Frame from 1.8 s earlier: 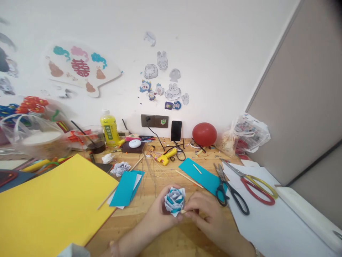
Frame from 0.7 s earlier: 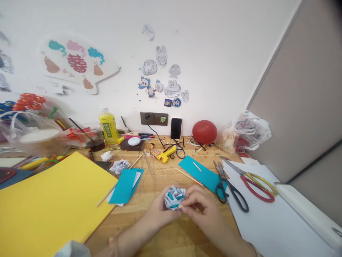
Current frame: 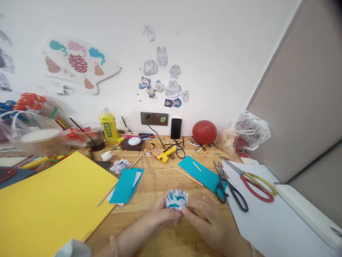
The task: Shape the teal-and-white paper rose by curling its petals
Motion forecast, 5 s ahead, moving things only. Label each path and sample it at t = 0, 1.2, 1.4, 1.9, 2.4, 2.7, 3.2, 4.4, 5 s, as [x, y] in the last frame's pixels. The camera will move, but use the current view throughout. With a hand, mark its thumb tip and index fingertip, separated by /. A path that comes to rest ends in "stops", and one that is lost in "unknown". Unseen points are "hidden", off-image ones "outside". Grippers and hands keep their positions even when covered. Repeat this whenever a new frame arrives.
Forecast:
teal-and-white paper rose: [176, 199] [177, 199] [178, 205] [179, 209] [181, 212] [181, 213] [181, 212] [181, 214] [184, 222]
short wooden curling stick: [188, 208] [205, 202] [203, 191] [189, 196] [192, 198] [191, 201] [191, 200] [188, 201] [188, 204]
left hand: [184, 215]/[183, 200] [188, 220]/[182, 190] [185, 216]/[181, 192] [180, 218]/[184, 197] [179, 221]/[185, 199] [177, 223]/[184, 199] [179, 222]/[184, 202] [184, 225]/[184, 206] [180, 236]/[193, 208]
right hand: [188, 213]/[182, 213] [205, 200]/[198, 197] [204, 188]/[201, 192] [186, 195]/[184, 199] [187, 195]/[185, 200] [184, 199]/[186, 207] [187, 195]/[188, 206] [190, 197]/[187, 203] [184, 204]/[186, 211]

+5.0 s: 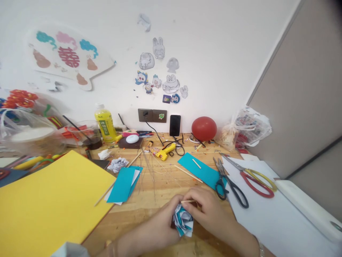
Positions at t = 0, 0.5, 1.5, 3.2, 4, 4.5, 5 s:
teal-and-white paper rose: [183, 221] [182, 207] [179, 216] hidden [175, 215] stops
short wooden curling stick: [188, 202] [188, 194] [188, 200] [182, 205] [186, 204] stops
left hand: [180, 234]/[192, 207] [175, 189]/[184, 190] [180, 195]/[184, 207] unknown
right hand: [184, 203]/[185, 210] [190, 192]/[187, 203] [183, 201]/[185, 204] [183, 203]/[178, 211] [187, 207]/[183, 201] [183, 202]/[180, 208] [183, 205]/[180, 210]

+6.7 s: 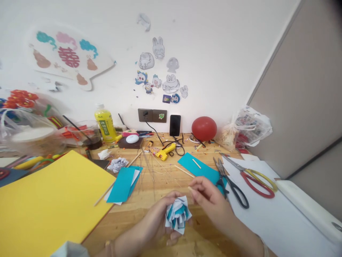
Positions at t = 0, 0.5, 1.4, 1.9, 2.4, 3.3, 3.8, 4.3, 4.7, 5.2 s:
teal-and-white paper rose: [178, 215] [177, 220] [177, 225] [179, 227] [176, 219] [177, 219] [178, 223] [174, 214] stops
short wooden curling stick: [193, 191] [185, 207] [187, 211] [188, 209] [190, 207] [191, 210] [190, 209] [186, 206] [182, 210] [182, 210]
left hand: [178, 194]/[184, 201] [179, 193]/[183, 211] [180, 196]/[183, 212] [181, 198]/[183, 215] [178, 192]/[184, 208] [180, 193]/[181, 207] [181, 199]/[185, 211] [175, 188]/[182, 204] stops
right hand: [192, 190]/[190, 190] [181, 210]/[179, 214] [178, 211]/[179, 217] [176, 207]/[179, 217] [183, 204]/[184, 210] [182, 207]/[180, 208] [180, 210]/[181, 209] [184, 203]/[182, 206] [180, 212]/[176, 214] [179, 207]/[178, 215]

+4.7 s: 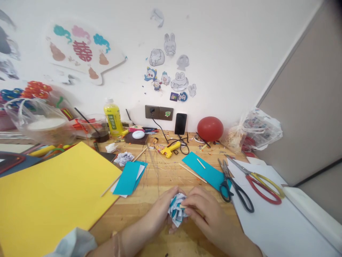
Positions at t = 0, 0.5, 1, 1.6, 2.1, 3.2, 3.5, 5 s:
teal-and-white paper rose: [177, 209] [179, 210] [180, 212] [181, 215] [182, 213] [180, 215] [179, 212] [181, 203]
short wooden curling stick: [187, 207] [187, 207] [199, 206] [187, 207] [192, 199] [196, 202] [195, 203] [192, 193]
left hand: [180, 185]/[186, 200] [181, 186]/[185, 201] [182, 188]/[185, 204] [184, 192]/[183, 208] [183, 189]/[186, 202] [184, 191]/[188, 203] [182, 187]/[187, 202] [178, 192]/[181, 188]
right hand: [185, 209]/[181, 211] [184, 204]/[183, 212] [187, 203]/[184, 206] [187, 205]/[186, 215] [191, 196]/[184, 202] [190, 205]/[187, 207] [188, 203]/[190, 213] [194, 196]/[188, 194]

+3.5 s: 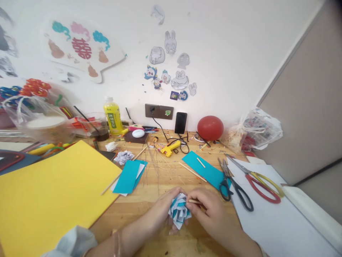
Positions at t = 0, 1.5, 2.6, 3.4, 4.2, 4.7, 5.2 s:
teal-and-white paper rose: [179, 211] [181, 202] [179, 202] [180, 201] [183, 195] [183, 197] [183, 198]
short wooden curling stick: [194, 202] [192, 192] [191, 199] [188, 188] [197, 191] stops
left hand: [182, 186]/[187, 201] [178, 191]/[181, 187] [177, 193]/[182, 189] [178, 193]/[181, 187] [176, 182]/[186, 180] [179, 187]/[185, 184] [180, 188]/[187, 186]
right hand: [188, 201]/[190, 212] [194, 195]/[188, 193] [190, 200]/[188, 207] [193, 190]/[188, 192] [196, 192]/[191, 192] [193, 190]/[191, 195] [192, 189]/[195, 195]

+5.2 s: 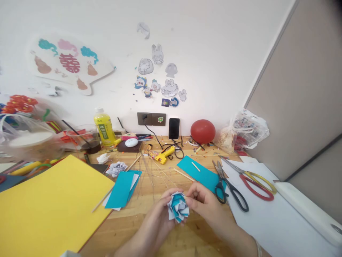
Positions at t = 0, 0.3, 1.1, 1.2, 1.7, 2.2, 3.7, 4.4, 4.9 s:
short wooden curling stick: [189, 198] [187, 202] [187, 194] [187, 194] [194, 200] [190, 206] [182, 209] [181, 210] [183, 208]
right hand: [185, 197]/[190, 202] [187, 201]/[184, 206] [189, 196]/[185, 198] [190, 196]/[185, 198] [193, 186]/[191, 189] [188, 206]/[185, 211] [182, 209]/[177, 212] [183, 208]/[179, 212] [184, 207]/[182, 214]

